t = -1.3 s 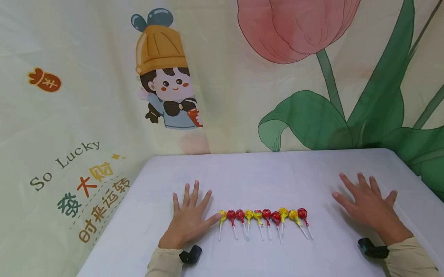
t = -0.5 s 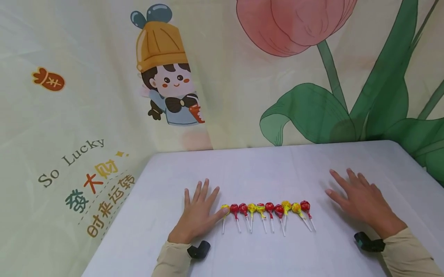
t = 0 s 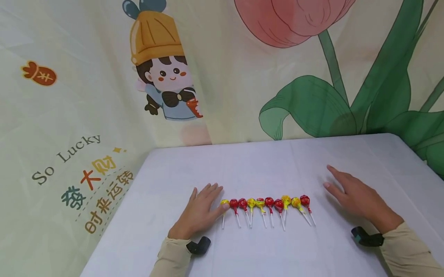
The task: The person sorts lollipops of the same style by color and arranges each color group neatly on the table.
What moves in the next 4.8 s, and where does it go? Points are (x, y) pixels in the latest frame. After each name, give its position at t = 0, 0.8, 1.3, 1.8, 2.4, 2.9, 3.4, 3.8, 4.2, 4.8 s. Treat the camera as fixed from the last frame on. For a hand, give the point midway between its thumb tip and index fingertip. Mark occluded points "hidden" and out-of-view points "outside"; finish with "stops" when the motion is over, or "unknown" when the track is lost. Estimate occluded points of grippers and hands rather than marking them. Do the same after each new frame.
right hand: (310, 176) (304, 181) (292, 190) (291, 194) stops

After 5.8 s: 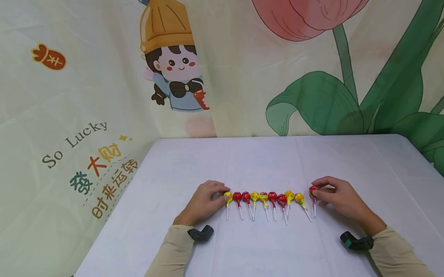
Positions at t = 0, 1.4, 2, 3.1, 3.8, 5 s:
red lollipop: (314, 196) (299, 175) (292, 169) (276, 163) (270, 162) (266, 161)
right hand: (298, 187) (284, 168) (278, 162) (263, 156) (257, 157) (254, 155)

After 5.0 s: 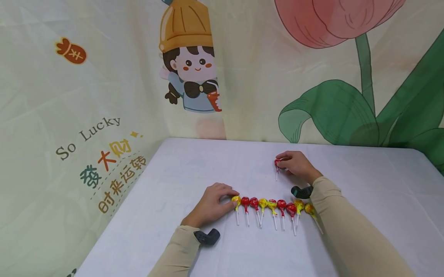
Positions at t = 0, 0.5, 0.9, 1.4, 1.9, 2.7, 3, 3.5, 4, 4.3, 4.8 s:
yellow lollipop: (237, 205) (237, 205) (237, 205) (237, 205) (235, 204) (232, 199) (229, 194) (228, 193) (230, 194) stops
left hand: (226, 197) (226, 197) (226, 197) (226, 196) (226, 196) (222, 191) (218, 186) stops
right hand: (264, 161) (264, 160) (264, 160) (265, 159) (269, 158) (279, 160) (280, 163) (285, 165) (293, 170) (298, 172) (306, 176)

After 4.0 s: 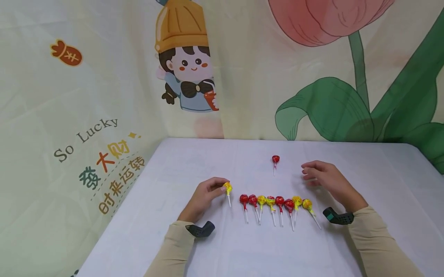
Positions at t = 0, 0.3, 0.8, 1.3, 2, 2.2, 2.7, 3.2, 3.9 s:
yellow lollipop: (228, 192) (228, 192) (230, 190) (236, 188) (255, 180) (257, 180) (264, 178) (270, 179) (272, 181)
left hand: (217, 183) (217, 184) (218, 183) (224, 180) (243, 172) (245, 172) (253, 170) (259, 171) (261, 173)
right hand: (289, 167) (294, 169) (303, 172) (309, 177) (305, 185) (304, 188) (301, 192) (297, 195) (294, 199)

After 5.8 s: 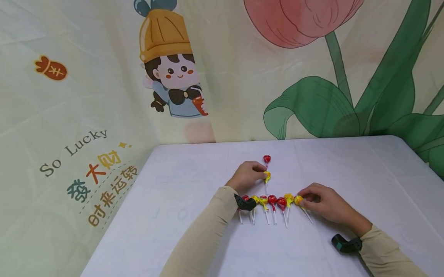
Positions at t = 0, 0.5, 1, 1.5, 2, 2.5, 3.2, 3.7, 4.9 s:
left hand: (255, 172) (254, 171) (252, 167) (247, 165) (239, 170) (235, 181) (230, 188) (229, 194) (227, 198)

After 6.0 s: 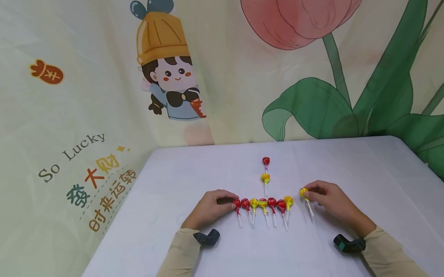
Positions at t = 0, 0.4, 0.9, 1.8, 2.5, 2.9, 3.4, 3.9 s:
yellow lollipop: (306, 198) (308, 190) (301, 184) (288, 179) (282, 177) (281, 177) (278, 177) (276, 180)
right hand: (289, 190) (290, 182) (285, 177) (272, 172) (268, 171) (267, 171) (265, 171) (263, 174)

